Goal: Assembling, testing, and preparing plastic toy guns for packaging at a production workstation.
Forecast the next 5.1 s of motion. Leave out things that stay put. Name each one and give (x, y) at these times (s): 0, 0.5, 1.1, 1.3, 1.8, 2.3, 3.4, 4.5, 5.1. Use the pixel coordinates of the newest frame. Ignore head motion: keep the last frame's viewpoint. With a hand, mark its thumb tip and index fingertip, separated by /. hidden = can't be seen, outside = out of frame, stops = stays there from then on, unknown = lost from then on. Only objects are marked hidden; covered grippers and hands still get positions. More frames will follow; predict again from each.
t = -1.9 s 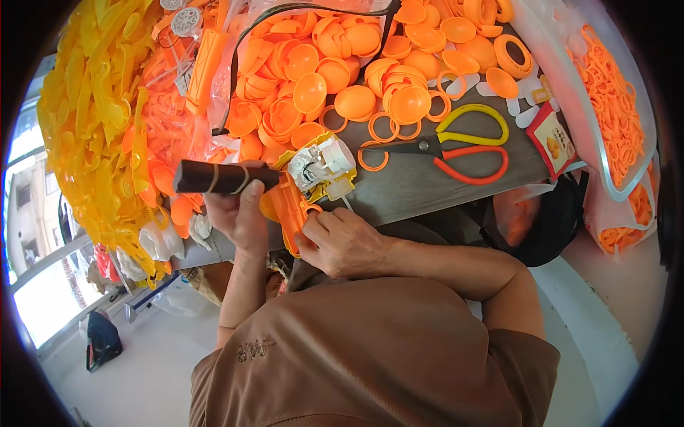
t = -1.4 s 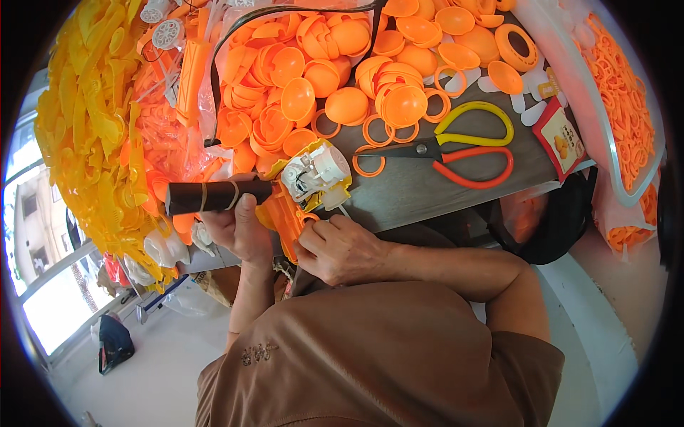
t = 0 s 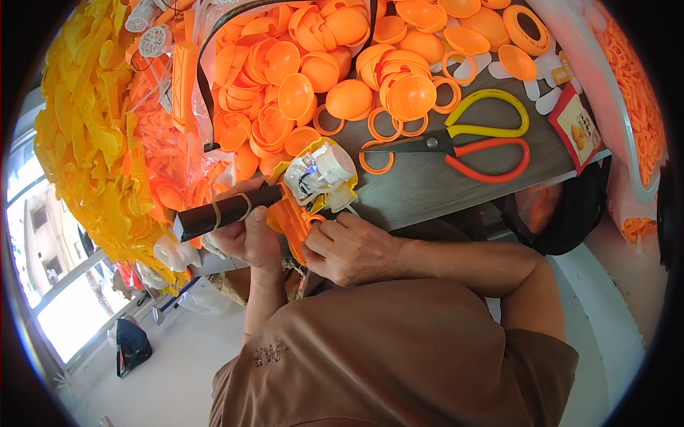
black battery pack with rubber band: (227, 211) (228, 206) (198, 237) (232, 250) (229, 228) (211, 259) stops
yellow toy gun body with orange grip and white mechanism: (305, 194) (308, 190) (313, 185) (312, 178) (296, 200) stops
yellow toy gun half shell: hidden hidden hidden hidden hidden hidden hidden (126, 212) (247, 250)
left hand: (263, 207)/(235, 191) (264, 201)/(236, 187) (229, 228)/(218, 204) (243, 242)/(235, 229) (227, 227)/(218, 222) (313, 219)/(266, 185) (302, 216)/(247, 192) (101, 224)/(107, 212) (233, 255)/(170, 217)
right hand: (324, 262)/(313, 248) (325, 256)/(315, 242) (328, 249)/(313, 238) (334, 244)/(313, 232) (344, 246)/(324, 235) unknown

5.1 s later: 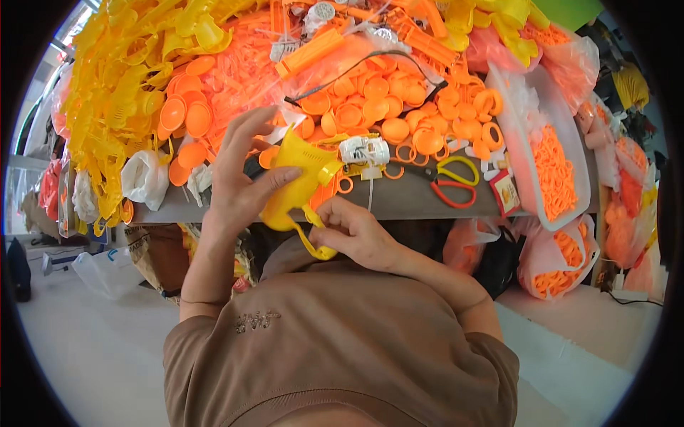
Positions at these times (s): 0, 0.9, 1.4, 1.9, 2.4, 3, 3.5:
yellow toy gun body with orange grip and white mechanism: (340, 165) (340, 165) (340, 165) (337, 181) (333, 182) stops
yellow toy gun half shell: (296, 181) (337, 164) (342, 163) (344, 168) (339, 170) (339, 171) (324, 180)
left hand: (299, 172)/(272, 111) (335, 185)/(330, 138) (341, 186)/(339, 140) (342, 197)/(341, 148) (337, 201)/(337, 149) (332, 205)/(340, 150) (316, 218)/(325, 144)
right hand: (315, 234)/(318, 227) (404, 198)/(403, 189) (397, 197)/(396, 190) (374, 184)/(387, 163) (363, 184)/(375, 156) (361, 184)/(374, 157) (352, 205)/(379, 147)

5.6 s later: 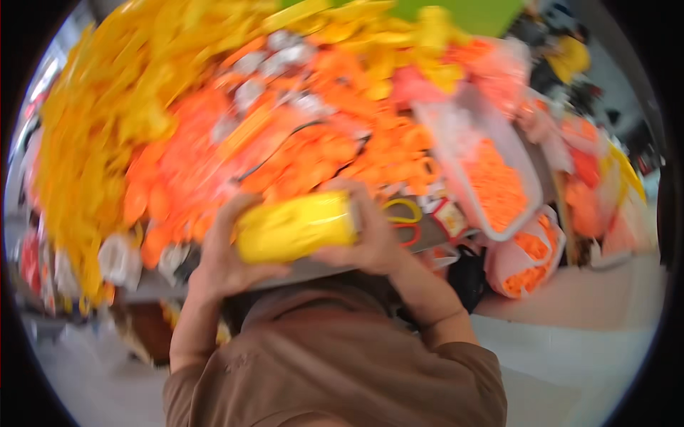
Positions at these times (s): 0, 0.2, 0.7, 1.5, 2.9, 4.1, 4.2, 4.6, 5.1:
yellow toy gun body with orange grip and white mechanism: (296, 224) (311, 209) (314, 222) (302, 235) (296, 240) (307, 324) (308, 323) (309, 325) (308, 293)
yellow toy gun half shell: (297, 239) (313, 226) (314, 240) (302, 250) (295, 256) (305, 337) (306, 336) (308, 335) (310, 304)
left hand: (287, 270)/(252, 199) (295, 261)/(247, 194) (293, 270)/(250, 230) (280, 272)/(238, 222) (235, 228)/(256, 210) (298, 338)/(310, 300) (299, 338)/(311, 300) (298, 340)/(319, 294) (299, 308)/(302, 252)
right hand: (303, 269)/(311, 198) (342, 251)/(359, 176) (348, 269)/(373, 192) (337, 276)/(357, 205) (313, 282)/(340, 215) (331, 311)/(314, 314) (334, 310)/(317, 313) (354, 344)/(318, 309) (311, 317)/(314, 257)

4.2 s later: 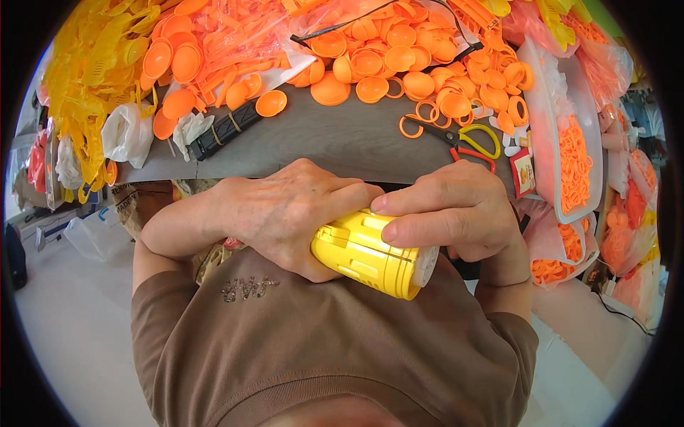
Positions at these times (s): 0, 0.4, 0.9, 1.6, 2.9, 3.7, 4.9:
yellow toy gun body with orange grip and white mechanism: (366, 246) (367, 249) (379, 203) (364, 143) (300, 78) (303, 101) (262, 91)
yellow toy gun half shell: (358, 263) (362, 264) (377, 219) (356, 149) (280, 83) (286, 100) (237, 90)
left hand: (340, 258)/(375, 212) (337, 260)/(389, 208) (351, 217)/(386, 143) (362, 172)/(374, 109) (287, 121)/(293, 23) (282, 131)/(292, 53) (173, 113)/(237, 50)
right hand: (416, 241)/(390, 239) (429, 298)/(396, 234) (371, 237)/(416, 156) (344, 163)/(376, 102) (451, 149)/(446, 75) (368, 109)/(381, 107) (378, 167)/(375, 109)

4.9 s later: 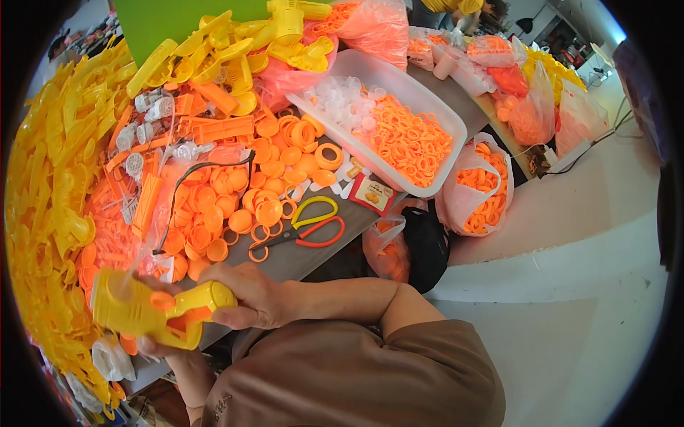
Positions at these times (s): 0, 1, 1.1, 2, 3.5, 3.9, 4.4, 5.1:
yellow toy gun body with orange grip and white mechanism: (155, 310) (159, 301) (160, 300) (144, 269) (226, 321) (225, 321) (219, 311) (222, 305)
yellow toy gun half shell: (144, 317) (153, 307) (154, 306) (137, 278) (224, 328) (223, 326) (218, 315) (220, 309)
left hand: (127, 339)/(131, 284) (158, 327)/(154, 260) (155, 324)/(156, 261) (110, 284)/(120, 247) (227, 341)/(215, 285) (216, 324)/(207, 287) (201, 309)/(200, 273) (202, 297)/(210, 264)
right hand: (217, 321)/(201, 287) (229, 327)/(209, 264) (224, 326)/(208, 267) (208, 283)/(198, 261) (230, 321)/(242, 290) (244, 296)/(242, 276) (292, 212)/(292, 199) (261, 261)/(243, 235)

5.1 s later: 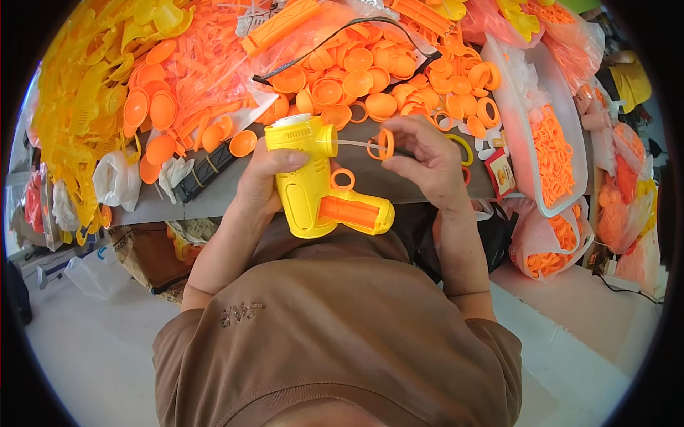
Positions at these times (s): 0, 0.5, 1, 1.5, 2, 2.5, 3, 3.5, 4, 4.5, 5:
yellow toy gun body with orange grip and white mechanism: (310, 181) (312, 185) (317, 212) (296, 183) (316, 185) (288, 215) (274, 212) (317, 204) (322, 215) (324, 224) (317, 230)
yellow toy gun half shell: (305, 184) (308, 193) (311, 221) (291, 186) (311, 189) (282, 222) (270, 217) (313, 206) (317, 216) (320, 225) (313, 232)
small orange collar ring: (384, 144) (342, 150) (352, 196) (316, 143) (348, 162) (316, 200) (301, 192) (360, 197) (363, 200) (360, 210) (351, 207)
large orange nozzle ring: (487, 112) (487, 112) (487, 112) (487, 112) (487, 110) (327, 162) (328, 164) (318, 161) (328, 165) (325, 184) (319, 190)
left hand: (296, 158)/(320, 128) (319, 180)/(320, 136) (328, 232)/(317, 166) (295, 184)/(307, 136) (324, 193)/(322, 138) (285, 231)/(293, 163) (269, 224)/(277, 164) (341, 219)/(339, 163) (335, 218)/(344, 165) (338, 226)/(333, 159) (331, 231)/(326, 172)
right hand: (388, 162)/(387, 122) (348, 166)/(346, 131) (348, 214)/(357, 193) (450, 120)/(455, 108) (479, 119)/(487, 116) (327, 180)/(336, 165) (346, 181)/(338, 166) (321, 175)/(303, 136) (335, 183)/(309, 155) (338, 195)/(315, 175) (333, 222)/(334, 187)

